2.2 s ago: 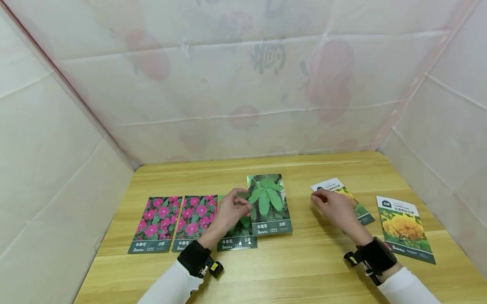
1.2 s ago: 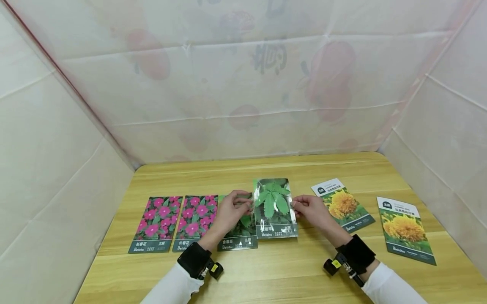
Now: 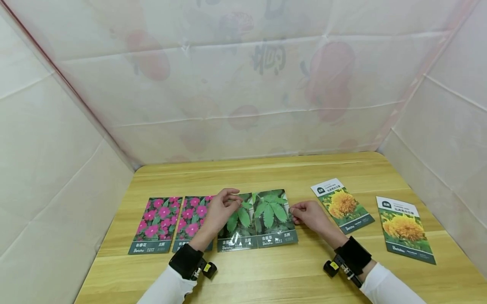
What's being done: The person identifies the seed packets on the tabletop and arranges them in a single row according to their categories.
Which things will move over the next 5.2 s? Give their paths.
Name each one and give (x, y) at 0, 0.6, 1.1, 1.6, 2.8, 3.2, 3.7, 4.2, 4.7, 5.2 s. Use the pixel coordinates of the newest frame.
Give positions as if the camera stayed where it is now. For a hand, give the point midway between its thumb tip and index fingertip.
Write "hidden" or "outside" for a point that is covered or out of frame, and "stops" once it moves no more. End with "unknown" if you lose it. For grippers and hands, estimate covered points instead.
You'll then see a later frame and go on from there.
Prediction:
yellow flower seed packet: (341, 205) (341, 205) (341, 205) (341, 205) (341, 202) (340, 201) (325, 205) (310, 211) stops
left hand: (235, 197) (234, 197) (227, 196) (222, 196) (216, 196) stops
right hand: (288, 214) (291, 213) (319, 194) (340, 192) (352, 190) (350, 190) (337, 196) (323, 202) (324, 203) (325, 205)

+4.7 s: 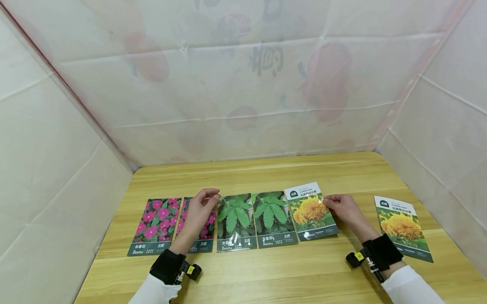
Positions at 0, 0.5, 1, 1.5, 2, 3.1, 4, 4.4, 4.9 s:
yellow flower seed packet: (401, 227) (401, 227) (401, 227) (401, 227) (401, 227) (392, 219) (372, 202) (357, 204) (349, 207)
right hand: (322, 203) (324, 205) (336, 201) (381, 204) (402, 227) (408, 214) (389, 188) (370, 190) (360, 193)

